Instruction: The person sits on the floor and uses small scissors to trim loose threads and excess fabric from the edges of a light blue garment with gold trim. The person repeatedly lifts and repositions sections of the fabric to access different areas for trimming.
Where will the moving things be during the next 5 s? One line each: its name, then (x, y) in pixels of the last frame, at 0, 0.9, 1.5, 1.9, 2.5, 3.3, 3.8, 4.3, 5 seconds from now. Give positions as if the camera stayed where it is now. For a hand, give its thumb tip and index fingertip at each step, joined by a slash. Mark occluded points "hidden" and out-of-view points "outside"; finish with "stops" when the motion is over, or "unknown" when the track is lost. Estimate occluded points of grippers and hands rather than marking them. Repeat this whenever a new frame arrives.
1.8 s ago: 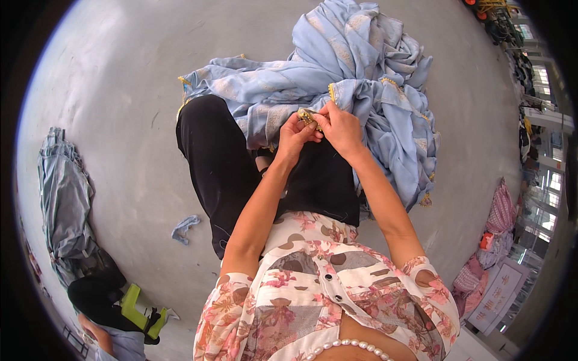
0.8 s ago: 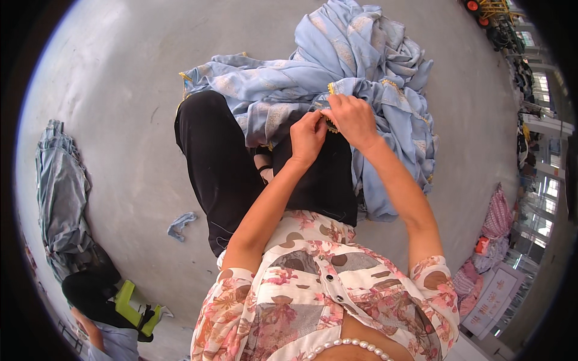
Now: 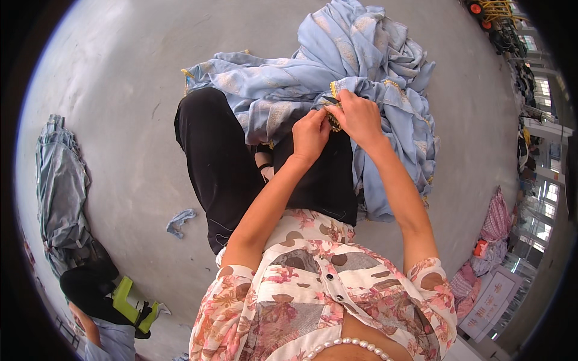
small black thread scissors: (331, 100) (334, 105) hidden hidden hidden hidden (393, 112) hidden hidden
light blue garment with gold trim: (387, 131) (386, 133) (393, 130) (391, 153) (425, 190) stops
light blue garment with gold trim: (273, 99) (273, 99) (273, 99) (273, 99) (265, 109) (270, 103) (262, 88) (302, 152) (286, 166)
left hand: (326, 119)/(326, 113) (326, 123)/(329, 110) (327, 94)/(329, 91) (251, 102)/(249, 96) (244, 140)/(237, 138) (233, 90)/(245, 88) (235, 97)/(234, 88) (261, 230)/(254, 204) (255, 92)/(254, 71)
right hand: (329, 107)/(342, 101) (335, 106)/(346, 102) (355, 92)/(361, 90) (406, 179)/(411, 175) (366, 93)/(362, 89) (351, 146)/(349, 138) (378, 115)/(380, 120) (366, 101)/(370, 92) (280, 96)/(284, 80)

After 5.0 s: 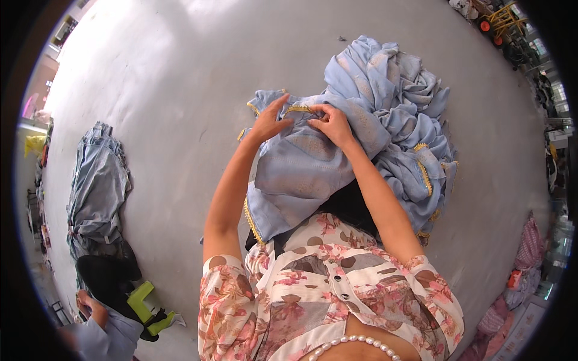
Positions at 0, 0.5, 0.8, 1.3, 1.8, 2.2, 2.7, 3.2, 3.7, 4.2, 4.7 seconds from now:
small black thread scissors: hidden (325, 117) (317, 123) (332, 113) (347, 118) (333, 135) (368, 148) (382, 163) (389, 136) (359, 145) (354, 138)
light blue garment with gold trim: (307, 162) (311, 157) (307, 161) (308, 161) (321, 154) (311, 160) (323, 165) (331, 157) (337, 170) stops
left hand: (289, 119)/(289, 102) (288, 119)/(295, 116) (287, 125)/(295, 119) (289, 127)/(297, 121) (307, 183)/(311, 170) (322, 198)/(319, 188) (307, 145)/(296, 119) (304, 131)/(304, 125) (327, 154)/(328, 153) (318, 130)/(331, 132) (333, 137)/(341, 141)
right hand: (310, 123)/(313, 110) (324, 124)/(331, 118) (313, 128)/(324, 123) (324, 116)/(329, 113) (335, 124)/(341, 113) (330, 138)/(333, 132) (354, 152)/(357, 151) (368, 162)/(369, 159) (375, 139)/(376, 141) (353, 151)/(367, 142) (352, 143)/(364, 138)

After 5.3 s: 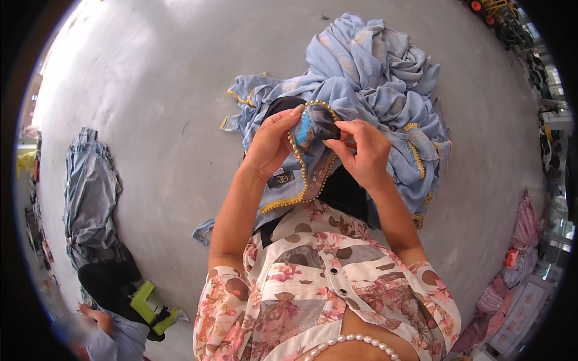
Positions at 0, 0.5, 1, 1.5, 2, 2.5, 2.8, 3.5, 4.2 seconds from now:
small black thread scissors: (331, 133) (332, 126) (357, 74) (415, 94) (482, 142) (417, 110) (371, 95) (393, 162) (377, 145)
light blue garment with gold trim: (309, 162) (309, 163) (301, 155) (317, 136) (376, 150) (351, 155) (350, 144) (358, 164) (359, 158)
left hand: (295, 106)/(308, 110) (302, 112)/(312, 116) (279, 98)/(288, 105) (284, 157)/(281, 133) (346, 205)/(361, 182) (259, 148)/(250, 135) (284, 140)/(284, 130) (312, 161)/(310, 149) (348, 163)/(342, 141)
right hand: (325, 142)/(340, 126) (328, 132)/(342, 122) (333, 92)/(338, 73) (393, 94)/(397, 88) (468, 131)/(466, 127) (450, 139)/(452, 126) (371, 98)/(373, 90) (375, 158)/(380, 156) (357, 149)/(360, 140)

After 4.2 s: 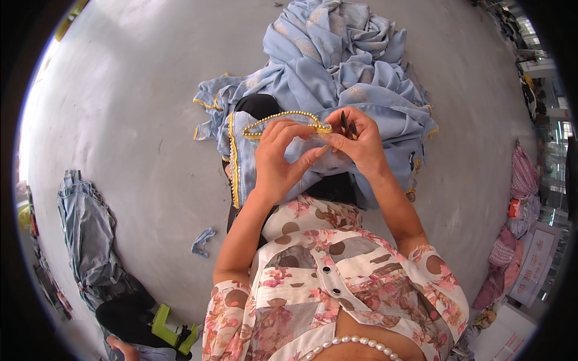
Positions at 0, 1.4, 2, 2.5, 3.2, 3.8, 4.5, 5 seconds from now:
small black thread scissors: (347, 126) (331, 132) (331, 140) (327, 142) (300, 117) (308, 105) (317, 91) (277, 151)
light blue garment with gold trim: (330, 144) (327, 150) (328, 155) (326, 154) (325, 127) (343, 117) stops
left hand: (319, 152)/(307, 130) (305, 144)/(307, 137) (308, 151)/(312, 141) (301, 139)/(302, 127) (244, 149)/(239, 142) (273, 165)/(268, 149) (262, 179)/(257, 152) (271, 165)/(265, 148)
right hand: (326, 135)/(328, 124) (331, 135)/(334, 130) (326, 141)/(333, 139) (321, 145)/(320, 130) (292, 117)/(292, 111) (279, 124)/(281, 122) (304, 96)/(305, 94) (264, 163)/(268, 153)

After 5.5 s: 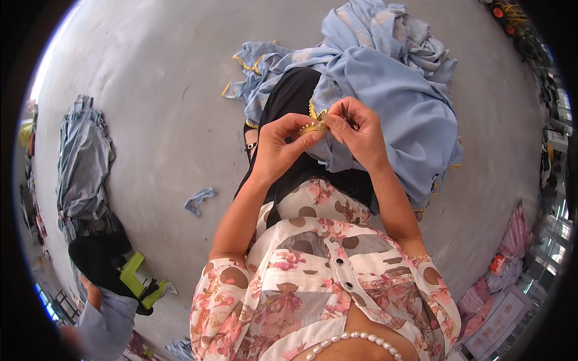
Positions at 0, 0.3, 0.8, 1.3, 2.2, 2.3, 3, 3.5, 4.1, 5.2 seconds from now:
small black thread scissors: (348, 117) (344, 123) (344, 128) (337, 123) (485, 151) (481, 149) (300, 66) (336, 54) (400, 106) (368, 129)
light blue garment with gold trim: (384, 117) (384, 113) (385, 114) (385, 113) (414, 119) stops
light blue garment with gold trim: (268, 67) (268, 67) (268, 67) (268, 67) (268, 67) (268, 67) (279, 81) (271, 62) (301, 63) (318, 110)
left hand: (316, 135)/(315, 127) (315, 131)/(314, 120) (320, 136)/(319, 130) (316, 132)/(316, 126) (228, 90)/(234, 85) (230, 89)/(235, 85) (261, 116)/(262, 113) (270, 101)/(289, 105) (258, 89)/(265, 69) (320, 162)/(321, 141)
right hand: (326, 119)/(331, 114) (339, 129)/(348, 119) (332, 129)/(343, 125) (335, 126)/(341, 120) (485, 128)/(483, 124) (478, 125)/(477, 122) (299, 70)/(303, 65) (326, 66)/(330, 66) (387, 111)/(390, 110) (367, 130)/(369, 121)

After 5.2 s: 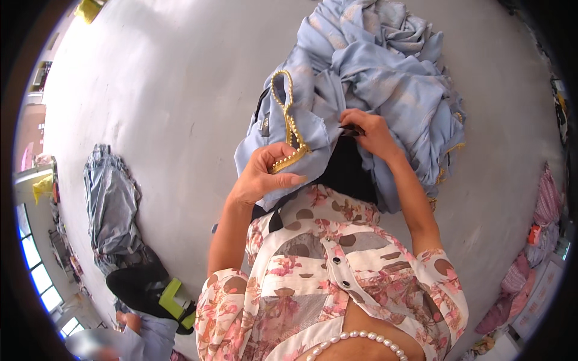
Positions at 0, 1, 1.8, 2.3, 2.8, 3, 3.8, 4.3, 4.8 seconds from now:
small black thread scissors: (350, 130) (308, 175) (333, 176) (304, 159) (293, 164) (290, 166) (284, 170) (297, 169) (287, 169)
light blue garment with gold trim: (294, 126) (274, 142) (273, 140) (272, 141) (270, 140) (267, 142) (260, 142) (265, 139) (264, 139)
left hand: (298, 174)/(297, 155) (296, 200)/(296, 154) (277, 179)/(280, 150) (266, 169)/(269, 148) (263, 167)/(268, 147) (263, 164)/(270, 147) (269, 164)/(269, 145) stops
right hand: (351, 132)/(349, 122) (300, 186)/(295, 170) (310, 195)/(316, 189) (303, 168)/(307, 150) (294, 171)/(297, 157) (293, 172)/(295, 159) (287, 177)/(288, 162) (297, 177)/(298, 157) (290, 173)/(293, 160)

